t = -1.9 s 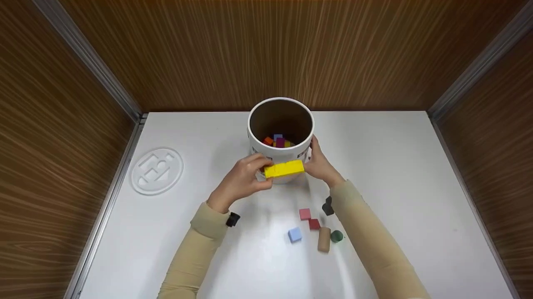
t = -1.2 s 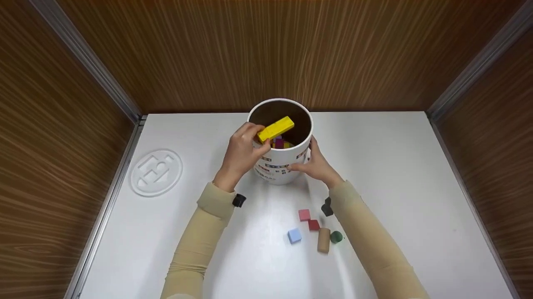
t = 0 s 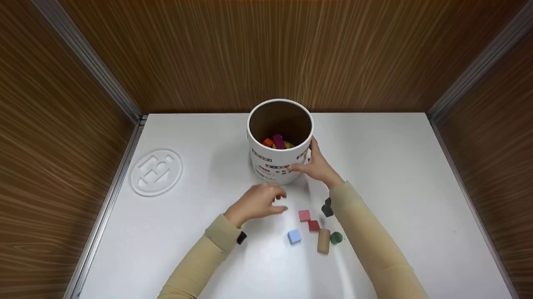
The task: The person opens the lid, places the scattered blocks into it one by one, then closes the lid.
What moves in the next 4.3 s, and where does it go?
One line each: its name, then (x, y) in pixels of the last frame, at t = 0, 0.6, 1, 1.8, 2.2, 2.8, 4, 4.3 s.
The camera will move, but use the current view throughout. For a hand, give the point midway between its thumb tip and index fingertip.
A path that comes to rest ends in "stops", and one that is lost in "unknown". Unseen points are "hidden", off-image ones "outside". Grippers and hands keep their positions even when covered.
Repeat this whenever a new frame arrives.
light blue cube block: (294, 237) (294, 237) (294, 236) (292, 236) (289, 220) (286, 174) hidden hidden
left hand: (291, 201) (298, 222) (300, 233) (295, 235) (295, 219) (291, 174) (263, 126) (258, 131)

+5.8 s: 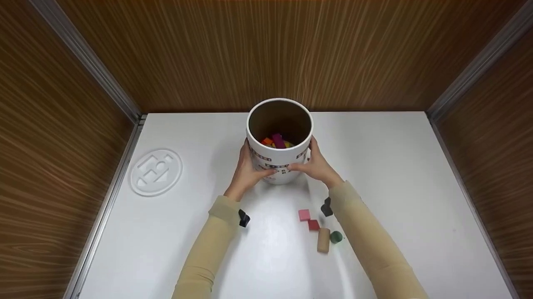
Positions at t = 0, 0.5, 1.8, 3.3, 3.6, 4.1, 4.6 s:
pink cube block: (304, 215) (304, 215) (304, 215) (308, 215) (313, 212) (313, 178) (303, 136)

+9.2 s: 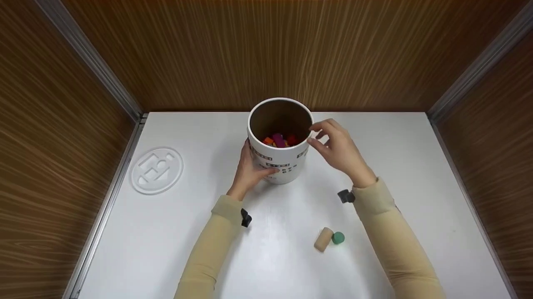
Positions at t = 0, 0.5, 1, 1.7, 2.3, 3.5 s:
natural wood cylinder block: (323, 239) (323, 239) (323, 239) (320, 239) (316, 228) (310, 143)

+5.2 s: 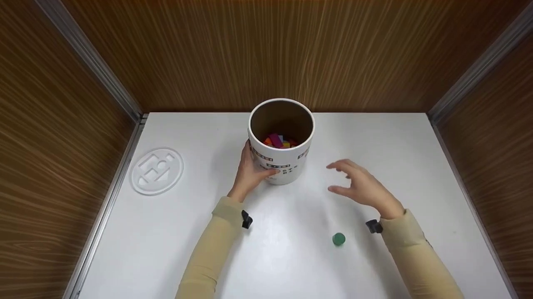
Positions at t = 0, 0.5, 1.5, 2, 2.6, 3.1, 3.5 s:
green cylinder block: (338, 239) (338, 239) (336, 232) (333, 217) (336, 179) (328, 142) (308, 131)
right hand: (332, 176) (329, 211) (334, 230) (335, 218) (339, 178) (332, 142) (314, 131)

